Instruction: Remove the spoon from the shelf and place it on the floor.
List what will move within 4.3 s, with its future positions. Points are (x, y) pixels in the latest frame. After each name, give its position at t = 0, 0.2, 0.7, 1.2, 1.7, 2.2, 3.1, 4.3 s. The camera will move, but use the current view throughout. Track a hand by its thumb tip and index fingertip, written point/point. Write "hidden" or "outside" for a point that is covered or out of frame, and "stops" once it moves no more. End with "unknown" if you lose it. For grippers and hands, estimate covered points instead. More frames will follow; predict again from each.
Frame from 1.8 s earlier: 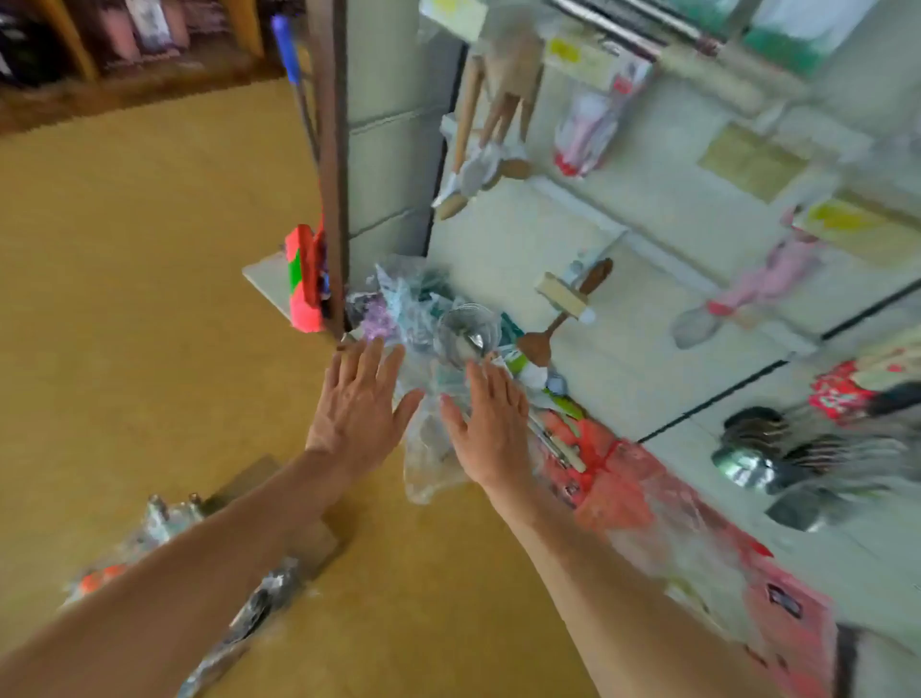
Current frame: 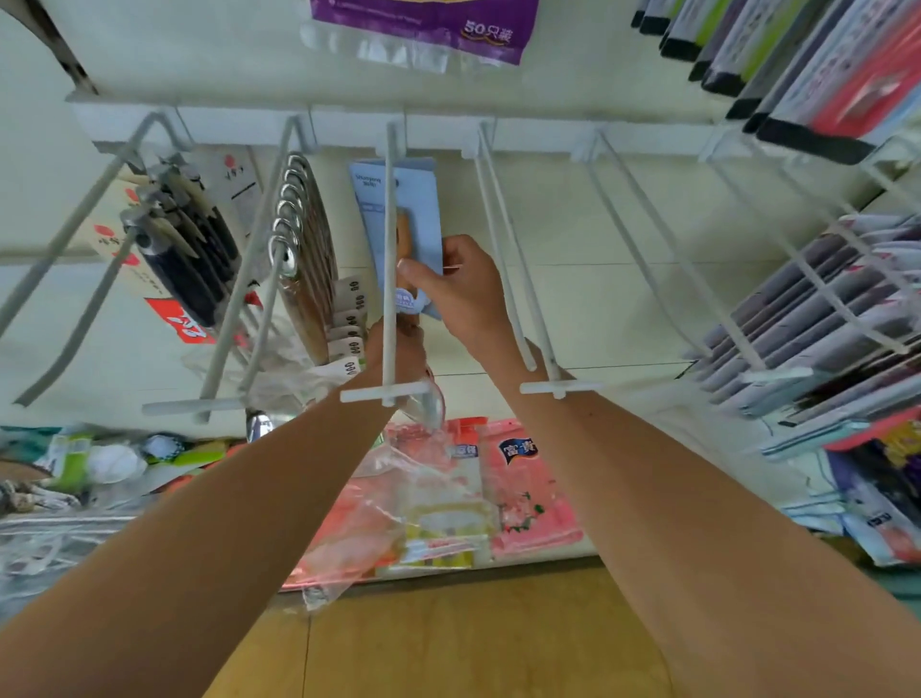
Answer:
wooden-handled spatula on blue card with round sticker: (410, 302) (415, 315) (419, 366) (407, 471) (387, 586) outside hidden outside
right hand: (402, 267)/(424, 264) (403, 272)/(419, 268) (423, 324)/(428, 311) (404, 420)/(416, 399) (377, 544)/(392, 511) outside unknown

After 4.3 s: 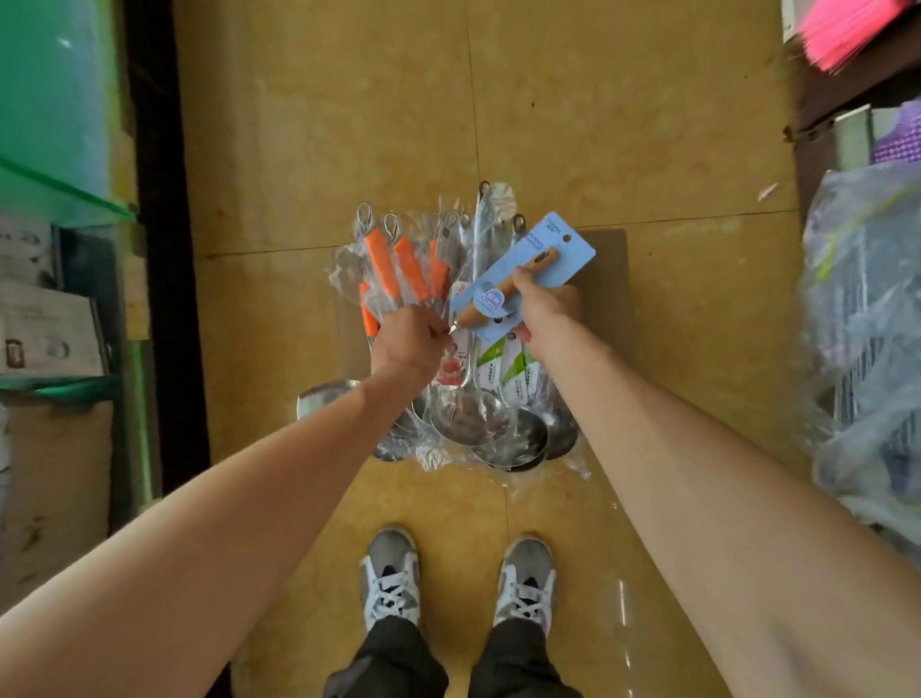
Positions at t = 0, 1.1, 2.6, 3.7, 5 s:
wooden-handled spatula on blue card with round sticker: (455, 324) (458, 330) (490, 321) hidden hidden
left hand: (442, 335)/(448, 328) (425, 343)/(432, 336) (465, 339)/(478, 326) unknown
right hand: (511, 267)/(517, 288) (594, 258)/(599, 259) (534, 286)/(557, 288) unknown

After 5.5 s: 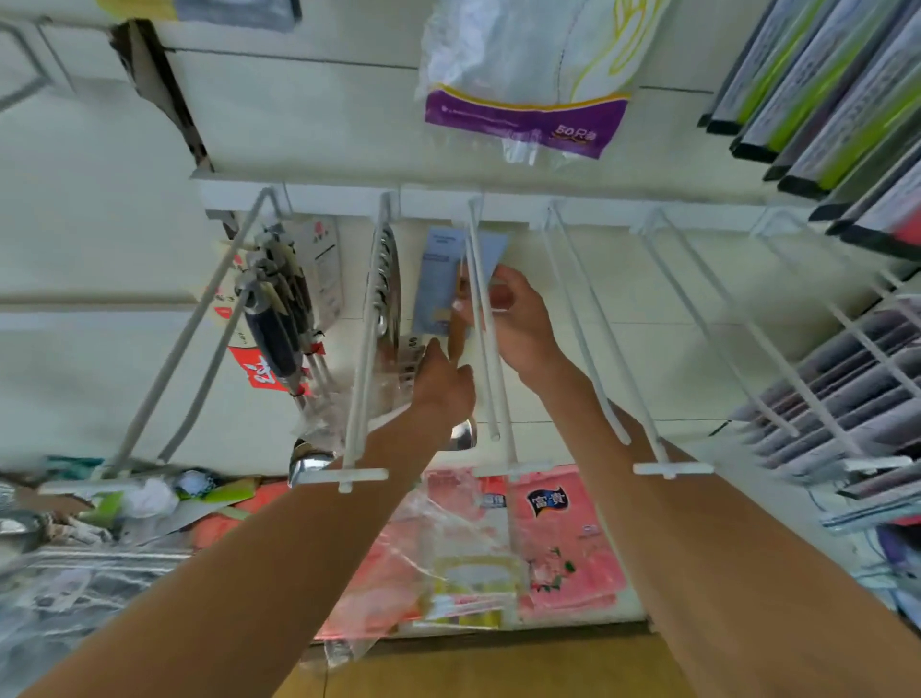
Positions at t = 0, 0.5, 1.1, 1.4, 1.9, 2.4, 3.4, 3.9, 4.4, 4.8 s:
wooden-handled spatula on blue card: (456, 343) (466, 383) (475, 503) (465, 608) outside outside hidden outside outside outside
right hand: (456, 309)/(476, 282) (472, 320)/(477, 318) (488, 430)/(488, 427) (488, 505)/(484, 480) outside/(417, 684) outside unknown

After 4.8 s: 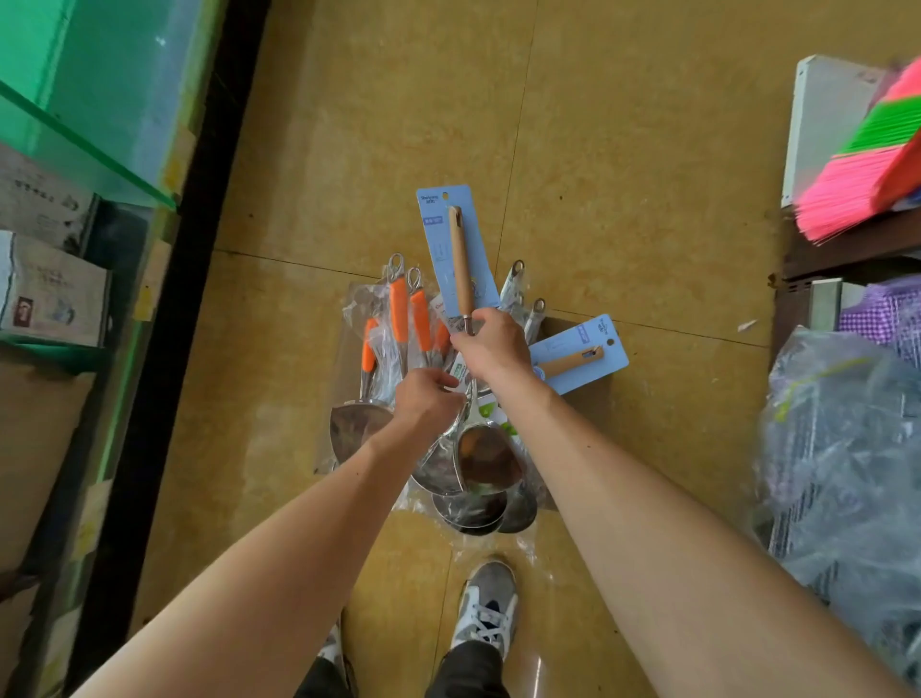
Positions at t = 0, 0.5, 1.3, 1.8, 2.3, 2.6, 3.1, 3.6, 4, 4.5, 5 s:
wooden-handled spatula on blue card: (469, 343) (472, 341) (501, 343) stops
left hand: (465, 399)/(457, 389) (459, 335)/(447, 342) unknown
right hand: (457, 328)/(469, 318) (477, 316)/(494, 308) unknown

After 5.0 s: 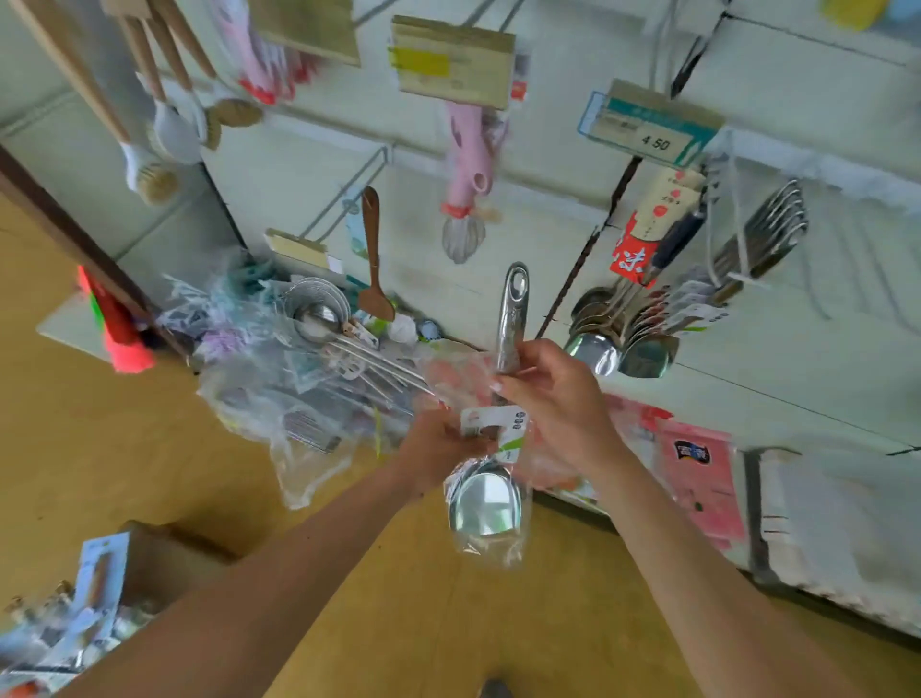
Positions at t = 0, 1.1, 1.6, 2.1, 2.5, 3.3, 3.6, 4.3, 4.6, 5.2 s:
steel spatula in clear plastic bag: (498, 417) outside (154, 543) (151, 586) (142, 586) stops
left hand: (492, 448)/(492, 434) outside (168, 545)/(167, 540) (158, 589)/(155, 592) (165, 586)/(124, 605) outside outside (425, 341)/(404, 302) (616, 325)/(590, 296) (693, 336)/(679, 314)
right hand: (493, 383)/(499, 364) outside (109, 527)/(121, 516) (123, 569)/(121, 566) (116, 569)/(125, 556) outside/(20, 442) outside/(19, 361) (471, 327)/(505, 295) (665, 326)/(691, 304) (751, 273)/(766, 270)

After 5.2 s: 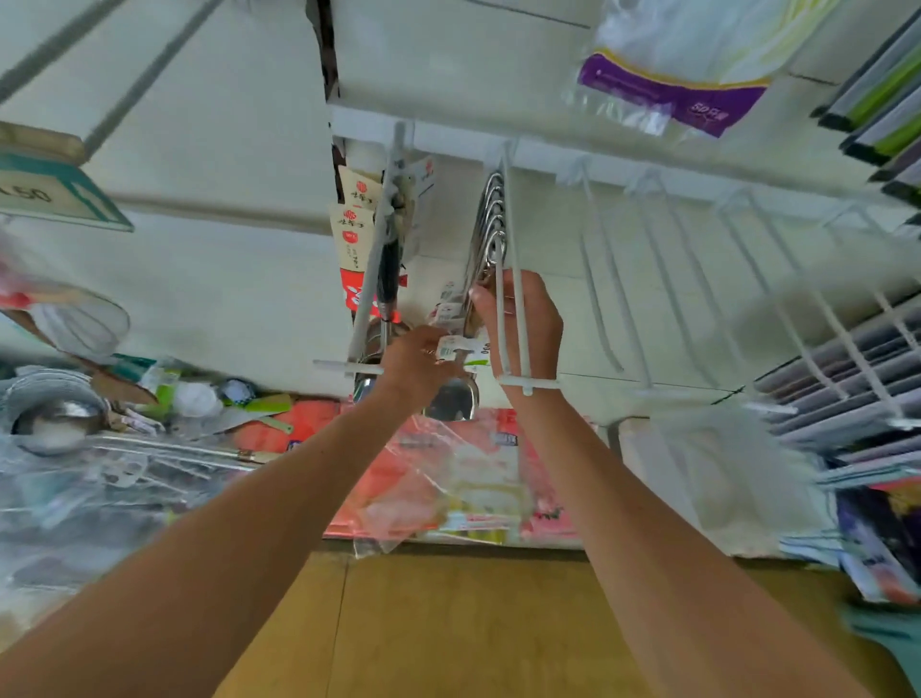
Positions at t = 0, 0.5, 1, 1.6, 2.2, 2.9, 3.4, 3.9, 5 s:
steel spatula with white and green label: (469, 345) (480, 396) (477, 516) outside outside outside outside outside hidden
left hand: (457, 371)/(444, 343) (466, 418)/(470, 409) (467, 533)/(476, 514) outside outside outside outside outside outside
right hand: (477, 295)/(491, 288) (487, 345)/(496, 333) (481, 463)/(500, 451) outside outside outside outside outside outside

